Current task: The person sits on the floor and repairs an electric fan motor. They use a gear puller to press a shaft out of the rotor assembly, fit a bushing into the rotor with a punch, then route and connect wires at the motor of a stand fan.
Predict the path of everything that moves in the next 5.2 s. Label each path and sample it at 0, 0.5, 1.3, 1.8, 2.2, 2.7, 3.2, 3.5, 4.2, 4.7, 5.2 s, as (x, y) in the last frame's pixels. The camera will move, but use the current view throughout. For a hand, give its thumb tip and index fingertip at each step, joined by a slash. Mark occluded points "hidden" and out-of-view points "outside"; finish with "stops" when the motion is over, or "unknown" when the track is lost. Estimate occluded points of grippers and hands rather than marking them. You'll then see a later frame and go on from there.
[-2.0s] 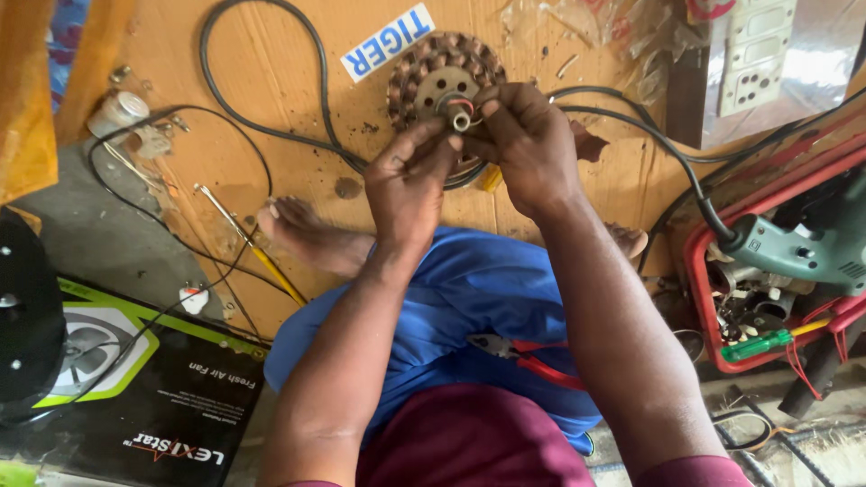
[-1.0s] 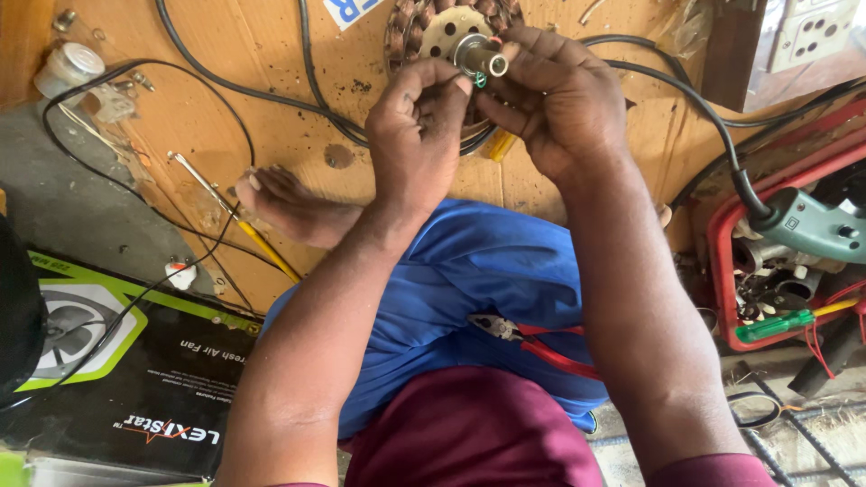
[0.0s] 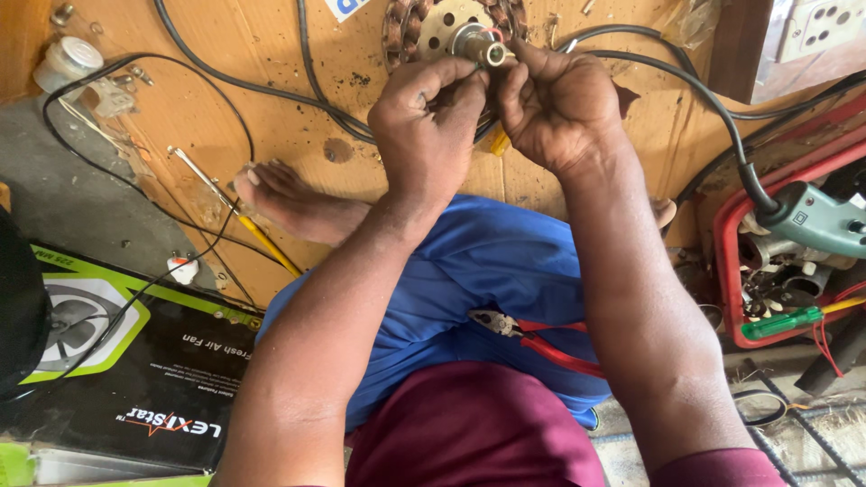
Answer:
left hand: (477, 78)/(470, 68) (473, 69)/(463, 59) (466, 63)/(463, 58) (449, 72)/(439, 58) (450, 85)/(440, 48) (447, 89)/(451, 43) (453, 96)/(460, 52) (451, 94)/(457, 51) (453, 88)/(457, 43) (447, 55)/(442, 53) (436, 44)/(427, 45)
right hand: (505, 14)/(478, 18) (506, 35)/(504, 25) (485, 33)/(481, 39) (470, 64)/(478, 39) (465, 85)/(455, 74) (468, 72)/(460, 69) (508, 90)/(498, 58) (480, 102)/(475, 77) (471, 54)/(468, 56) (461, 90)/(436, 83) (445, 43)/(403, 25)

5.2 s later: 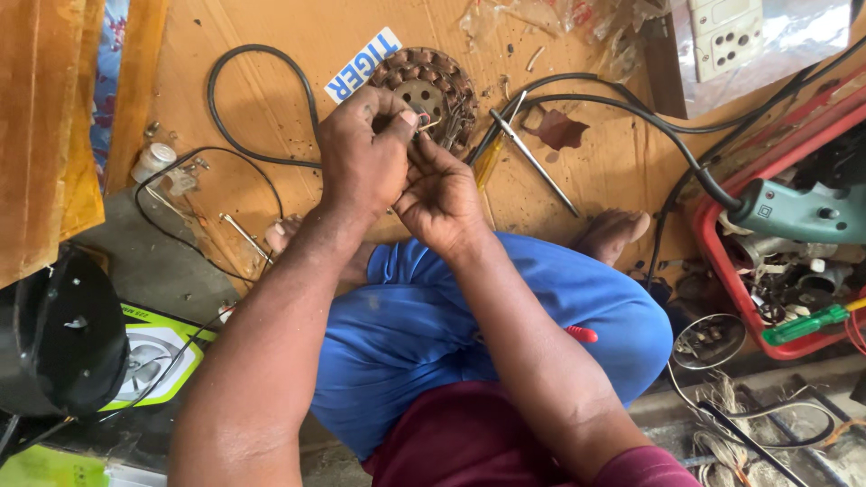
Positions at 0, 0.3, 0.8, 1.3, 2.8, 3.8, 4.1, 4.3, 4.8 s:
fan motor stator with copper coils and shaft: (425, 100) (423, 100) (423, 105) (424, 131) stops
left hand: (412, 108)/(405, 109) (409, 106)/(402, 110) (407, 128)/(403, 130) (395, 142)/(391, 144) (396, 135)/(390, 131) (401, 135)/(391, 132) (401, 133)/(392, 132) (400, 131)/(391, 129) (411, 131)/(402, 130)
right hand: (415, 106)/(381, 98) (418, 105)/(391, 97) (425, 119)/(394, 102) (424, 143)/(395, 125) (411, 140)/(392, 140) (405, 202)/(411, 142) (417, 214)/(417, 143) (418, 214)/(417, 133) (461, 175)/(448, 158)

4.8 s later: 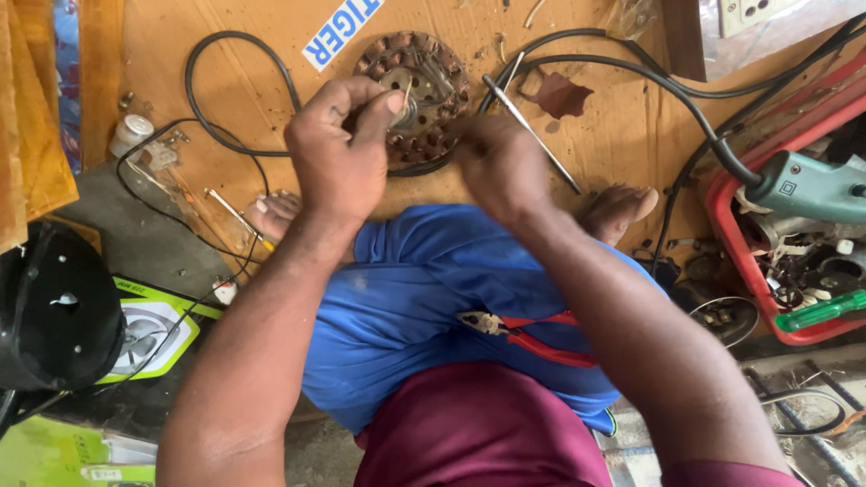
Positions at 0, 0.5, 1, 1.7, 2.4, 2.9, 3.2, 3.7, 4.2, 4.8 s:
screwdriver with translucent yellow handle: (497, 104) (544, 77) (459, 141) (457, 140) (453, 142) (472, 112) (444, 102) (483, 108) (508, 98) (484, 80)
slim steel rod: (533, 135) (571, 110) (509, 85) stops
left hand: (396, 99)/(387, 97) (391, 100)/(381, 99) (385, 101)/(373, 102) (385, 104)/(371, 105) (390, 127)/(386, 118) (397, 121)/(394, 119) (401, 125)/(394, 105) (418, 120)/(410, 97) (417, 123)/(411, 99) (424, 129)/(413, 109)
right hand: (455, 147)/(441, 128) (516, 75)/(544, 68) (456, 150)/(455, 132) (456, 136)/(449, 130) (446, 138)/(441, 138) (457, 129)/(463, 96) (399, 114)/(394, 94) (423, 116)/(430, 107) (464, 104)/(456, 83) (419, 77)/(428, 60)

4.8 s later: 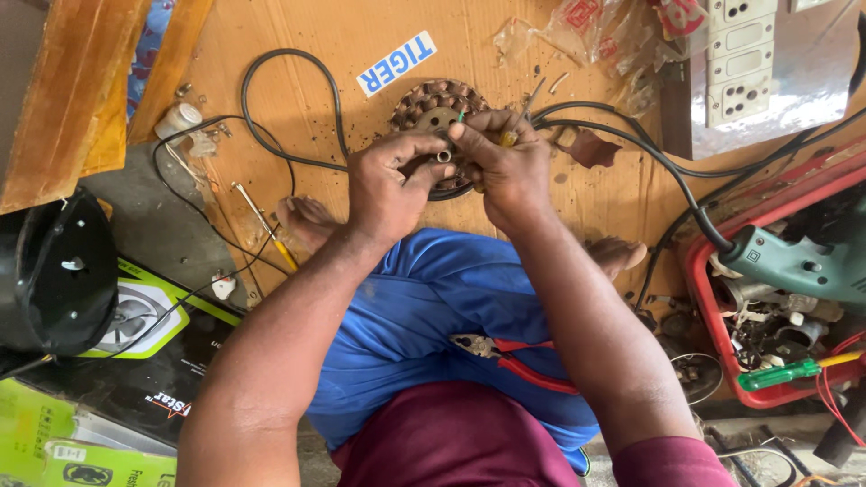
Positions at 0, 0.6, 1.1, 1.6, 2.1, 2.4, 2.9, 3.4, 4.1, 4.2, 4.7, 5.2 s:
screwdriver with translucent yellow handle: (510, 131) (517, 148) (511, 149) (505, 155) (514, 159) (516, 149) (512, 150) (516, 157) (507, 154) stops
right hand: (452, 119)/(461, 108) (469, 154)/(468, 147) (465, 159)/(460, 149) (460, 155)/(467, 151) (474, 156)/(470, 145) (474, 153)/(467, 143) (465, 149)/(468, 145) (467, 151)/(461, 141) stops

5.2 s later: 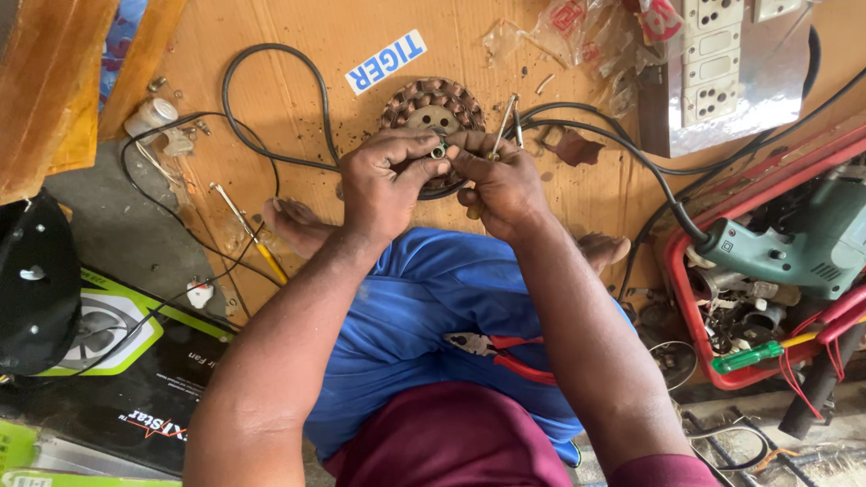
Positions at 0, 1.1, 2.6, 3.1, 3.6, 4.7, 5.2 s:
screwdriver with translucent yellow handle: (492, 153) (479, 166) (462, 167) (466, 165) (487, 197) (460, 179) (462, 178)
left hand: (441, 157)/(435, 142) (429, 143)/(429, 140) (443, 144)/(439, 123) (441, 140)/(441, 125) (440, 128)/(434, 111) stops
right hand: (449, 151)/(446, 144) (430, 160)/(433, 140) (429, 141)/(422, 143) (432, 148)/(429, 159) (463, 168)/(458, 181) (441, 146)/(440, 122) (443, 137)/(435, 139)

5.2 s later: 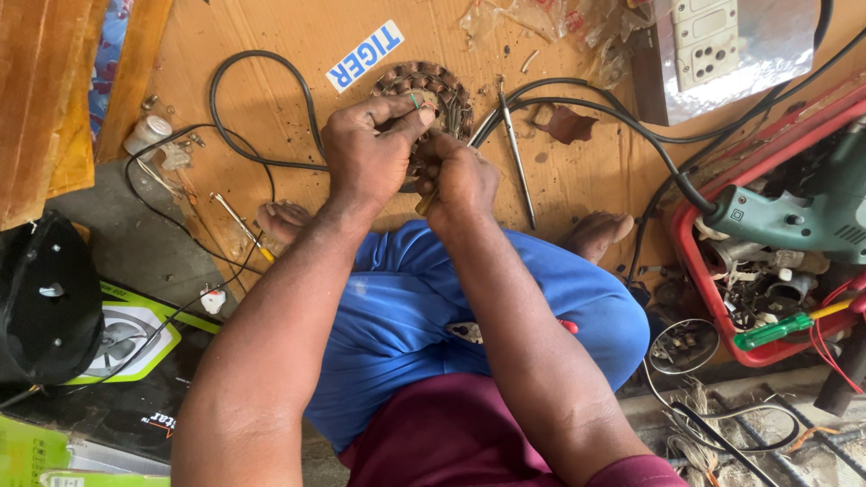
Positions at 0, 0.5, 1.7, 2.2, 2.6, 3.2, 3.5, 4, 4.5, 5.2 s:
screwdriver with translucent yellow handle: (453, 165) (464, 151) (466, 160) (457, 156) (453, 163) (450, 161) (453, 161) (456, 156) (452, 161) (476, 129)
right hand: (430, 124)/(423, 128) (429, 132)/(425, 125) (434, 115)/(433, 112) (425, 114)/(411, 93) (427, 111)/(432, 111) (427, 102)/(424, 99) (431, 106)/(433, 102) (429, 108)/(431, 98) (426, 105)/(424, 104) (416, 104)/(432, 107)

